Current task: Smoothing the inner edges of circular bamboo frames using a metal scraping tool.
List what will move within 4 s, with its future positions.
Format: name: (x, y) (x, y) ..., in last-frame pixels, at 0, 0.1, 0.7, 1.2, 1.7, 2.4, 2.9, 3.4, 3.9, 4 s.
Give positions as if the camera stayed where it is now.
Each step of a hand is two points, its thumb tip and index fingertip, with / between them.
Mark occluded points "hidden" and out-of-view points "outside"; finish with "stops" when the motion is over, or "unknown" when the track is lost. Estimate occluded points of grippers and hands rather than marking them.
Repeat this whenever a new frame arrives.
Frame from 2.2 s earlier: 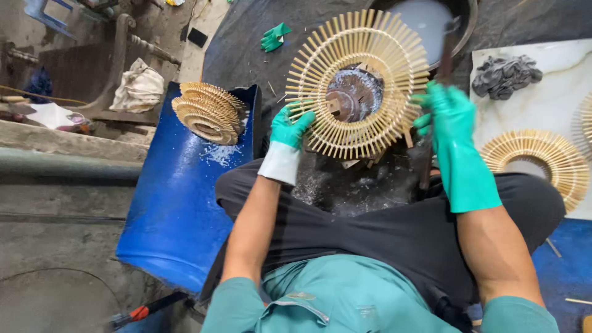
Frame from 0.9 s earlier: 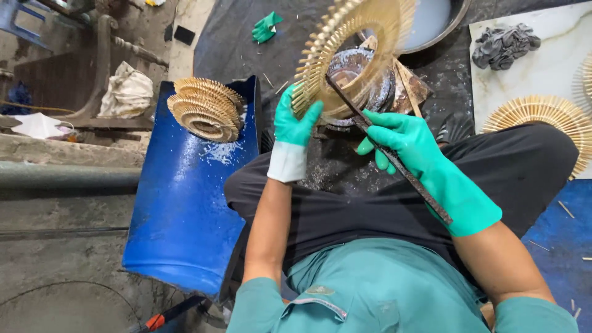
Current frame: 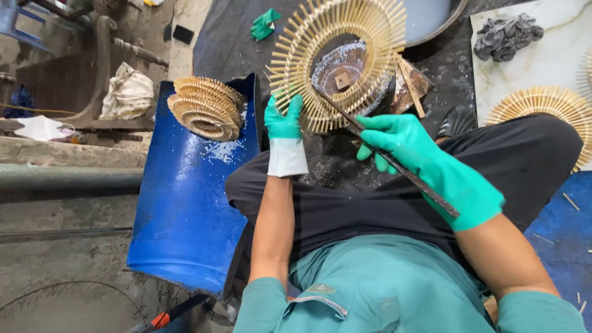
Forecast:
long dark metal scraping blade: (386, 153) (383, 146) (379, 147) (386, 153) (393, 159) (384, 148) (394, 165) (384, 153) (387, 143) (393, 171)
left hand: (299, 97)/(289, 86) (301, 99)/(292, 89) (307, 104)/(291, 88) (295, 102)/(284, 92) (298, 106)/(287, 94) (308, 107)/(295, 95) (301, 104)/(290, 95) (313, 109)/(298, 93) (301, 107)/(290, 97) (300, 107)/(289, 99)

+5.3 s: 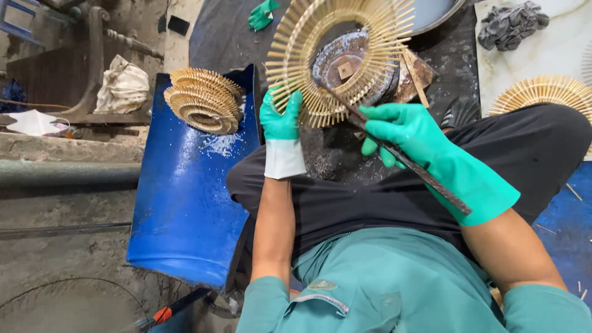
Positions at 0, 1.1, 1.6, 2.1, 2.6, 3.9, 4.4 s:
circular spoked bamboo frame: (339, 56) (331, 60) (338, 55) (330, 69) (302, 49) (343, 106) (340, 106)
long dark metal scraping blade: (393, 149) (391, 147) (384, 146) (382, 155) (416, 122) (396, 86) (387, 82)
left hand: (298, 94)/(288, 83) (298, 100)/(288, 90) (296, 99)/(287, 90) (295, 108)/(284, 102) (276, 95)/(262, 85) (313, 127)/(306, 123) (310, 128)/(304, 124)
right hand: (370, 128)/(358, 115) (369, 121)/(360, 107) (366, 128)/(353, 118) (364, 138)/(352, 125) (415, 77)/(403, 52) (374, 87)/(382, 88) (366, 92)/(375, 87)

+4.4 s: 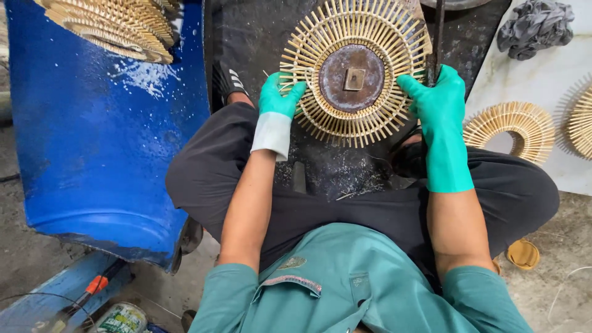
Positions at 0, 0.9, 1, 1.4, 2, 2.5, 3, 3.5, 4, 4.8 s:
circular spoked bamboo frame: (354, 74) (351, 67) (349, 70) (347, 78) (361, 78) (366, 81) (362, 70) (353, 75) (355, 81) (365, 60)
long dark metal scraping blade: (435, 74) (420, 72) (422, 75) (440, 97) (427, 97) (434, 98) (439, 107) (436, 181) (428, 183) (429, 183)
round rusty metal turntable mold: (352, 79) (347, 75) (345, 76) (342, 81) (353, 79) (358, 79) (353, 72) (347, 73) (349, 79) (359, 57)
left hand: (303, 85)/(294, 75) (364, 110)/(372, 53) (363, 107)/(374, 55) (357, 113)/(344, 60) (353, 111)/(374, 57) (349, 114)/(389, 92) (348, 99)/(384, 85) (346, 96)/(352, 54) (344, 98)/(356, 60) (367, 97)/(374, 52)
right hand: (401, 79)/(414, 73) (392, 77)/(424, 72) (395, 78)/(423, 72) (416, 91)/(428, 94) (402, 95)/(417, 93) (414, 88)/(424, 85) (443, 92)/(442, 96) (445, 159)/(437, 138) (437, 159)/(430, 140) (444, 170)/(434, 151)

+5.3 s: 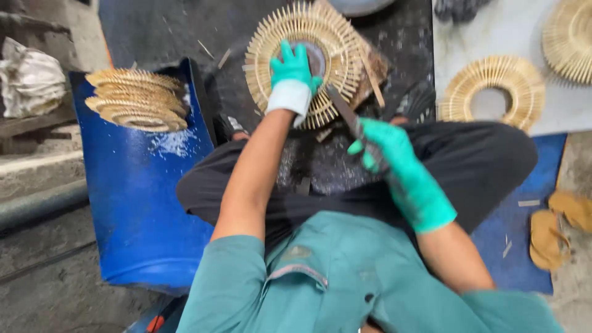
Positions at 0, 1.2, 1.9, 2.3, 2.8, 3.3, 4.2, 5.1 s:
circular spoked bamboo frame: (304, 66) (304, 68) (310, 80) (308, 80) (311, 74) (307, 80) (302, 81) (295, 68)
long dark metal scraping blade: (370, 148) (372, 154) (364, 145) (368, 138) (385, 146) (383, 151) (374, 142) (422, 85)
round rusty metal turntable mold: (302, 66) (302, 69) (307, 80) (307, 80) (309, 75) (306, 81) (302, 83) (294, 66)
left hand: (320, 84)/(303, 49) (316, 90)/(291, 54) (319, 100)/(303, 65) (316, 99)/(309, 65) (319, 97)/(308, 62) (322, 98)/(311, 68) (316, 100)/(300, 62) (311, 90)/(287, 47)
right hand: (369, 129)/(359, 121) (373, 131)/(366, 122) (364, 122)/(360, 110) (364, 118)/(361, 107) (380, 124)/(373, 121) (377, 125)/(372, 116) (370, 118)/(367, 108) (408, 64)/(400, 48)

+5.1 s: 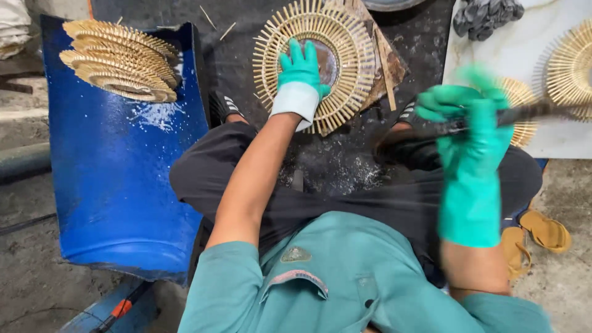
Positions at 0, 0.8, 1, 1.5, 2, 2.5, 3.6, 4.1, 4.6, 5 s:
long dark metal scraping blade: (481, 121) (427, 142) (426, 126) (388, 145) (385, 148) (384, 160) (385, 156) (385, 157) (372, 161) (384, 158)
left hand: (327, 93)/(309, 43) (320, 86)/(327, 50) (319, 90)/(313, 45) (322, 95)/(320, 51) (319, 93)/(322, 53) (320, 92)/(329, 63) (331, 94)/(313, 57) (329, 101)/(319, 60) stops
right hand: (473, 97)/(462, 77) (376, 114)/(373, 107) (401, 112)/(384, 120) (388, 124)/(385, 106) (384, 129)/(381, 116) (381, 138)/(377, 124) (384, 138)/(380, 127) (385, 135)/(381, 123) (374, 142)/(371, 129) (381, 138)/(378, 125)

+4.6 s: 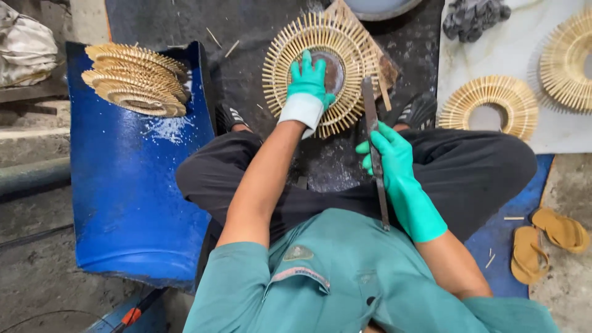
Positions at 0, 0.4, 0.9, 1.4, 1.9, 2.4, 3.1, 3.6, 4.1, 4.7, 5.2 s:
circular spoked bamboo frame: (320, 75) (320, 75) (321, 73) (321, 72) (318, 76) (314, 70) (316, 64) (320, 61) (323, 66) (331, 70) (329, 73)
long dark metal scraping blade: (376, 153) (387, 149) (382, 152) (385, 153) (387, 149) (445, 106) (431, 118) (430, 110) (462, 87) (393, 76) hidden
round rusty metal turntable mold: (319, 74) (318, 74) (320, 72) (318, 72) (316, 76) (311, 67) (315, 61) (321, 58) (321, 66) stops
left hand: (332, 99)/(324, 59) (331, 100)/(324, 60) (335, 96)/(323, 58) (337, 92)/(319, 57) (332, 93)/(313, 54) (326, 90)/(310, 47) (321, 86)/(319, 44) (323, 92)/(325, 48) (315, 80)/(303, 47) (288, 68)/(288, 57) (293, 62)/(287, 57)
right hand: (376, 133)/(373, 121) (383, 129)/(380, 118) (383, 132)/(380, 120) (381, 132)/(377, 122) (383, 126)/(381, 116) (385, 85)/(382, 71) (378, 97)/(374, 87) (379, 99)/(377, 90) (412, 86)/(402, 93) (388, 90)/(397, 93) (410, 20)/(415, 21)

